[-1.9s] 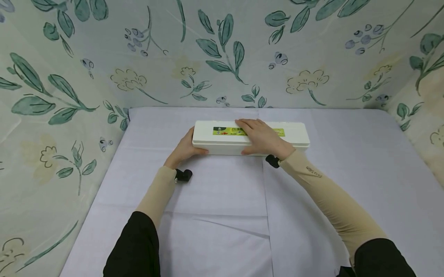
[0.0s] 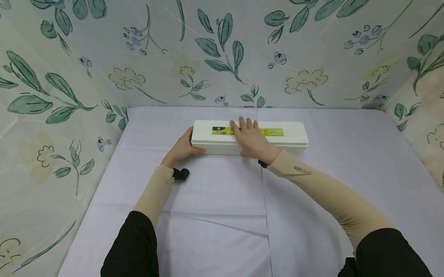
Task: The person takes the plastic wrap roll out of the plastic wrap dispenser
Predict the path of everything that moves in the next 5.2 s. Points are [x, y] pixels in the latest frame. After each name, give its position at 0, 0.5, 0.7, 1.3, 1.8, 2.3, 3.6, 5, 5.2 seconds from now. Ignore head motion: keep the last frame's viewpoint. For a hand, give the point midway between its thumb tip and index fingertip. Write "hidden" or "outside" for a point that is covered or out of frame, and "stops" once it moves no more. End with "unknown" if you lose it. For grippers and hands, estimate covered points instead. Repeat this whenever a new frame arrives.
white dispenser lid with yellow-green label: [249, 132] [249, 132] [249, 132] [250, 128] [249, 130] [250, 130] [251, 124] [259, 120] [261, 121]
right hand: [240, 137] [240, 134] [240, 134] [238, 132] [239, 133] [241, 133] [241, 128] [250, 123] [252, 124]

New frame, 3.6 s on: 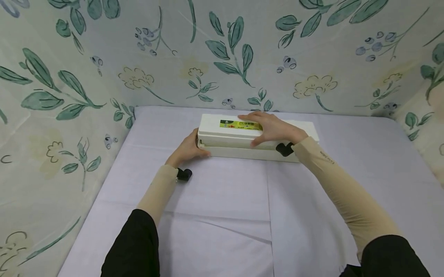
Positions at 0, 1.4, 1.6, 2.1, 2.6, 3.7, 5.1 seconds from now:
white dispenser lid with yellow-green label: [258, 128] [267, 124] [269, 125] [281, 128] [293, 127] [312, 127] [335, 133]
right hand: [248, 131] [258, 127] [260, 128] [271, 131] [283, 130] [300, 128] [323, 134]

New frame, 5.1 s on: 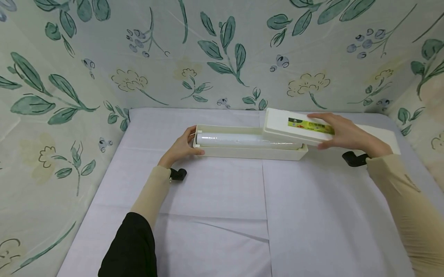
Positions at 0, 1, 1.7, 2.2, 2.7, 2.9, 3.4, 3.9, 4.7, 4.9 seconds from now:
white dispenser lid with yellow-green label: [328, 131] [344, 136] [354, 140] [365, 144] [374, 149] [377, 150] [382, 154] [384, 158] [386, 162] [386, 162]
right hand: [317, 131] [332, 134] [342, 138] [352, 141] [361, 145] [364, 146] [371, 149] [374, 152] [377, 157] [376, 158]

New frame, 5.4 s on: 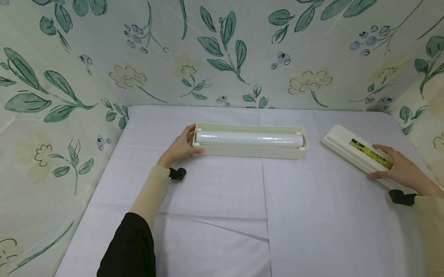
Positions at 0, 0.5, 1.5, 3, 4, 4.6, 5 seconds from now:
right hand: [378, 159] [376, 162] [370, 143] [316, 135] [291, 134] [280, 133] [272, 135]

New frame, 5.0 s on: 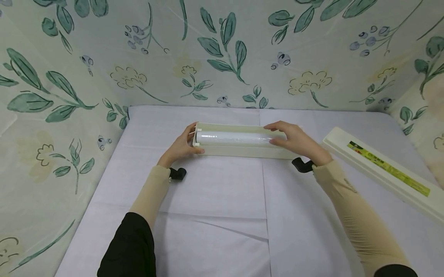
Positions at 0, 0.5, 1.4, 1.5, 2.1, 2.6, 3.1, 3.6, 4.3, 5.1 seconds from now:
plastic wrap roll: [250, 138] [250, 138] [250, 138] [250, 138] [249, 139] [250, 139] [250, 138] [251, 133] [259, 133] [271, 133]
right hand: [272, 135] [261, 135] [247, 137] [246, 137] [241, 138] [240, 138] [240, 137] [241, 133] [247, 132] [260, 132]

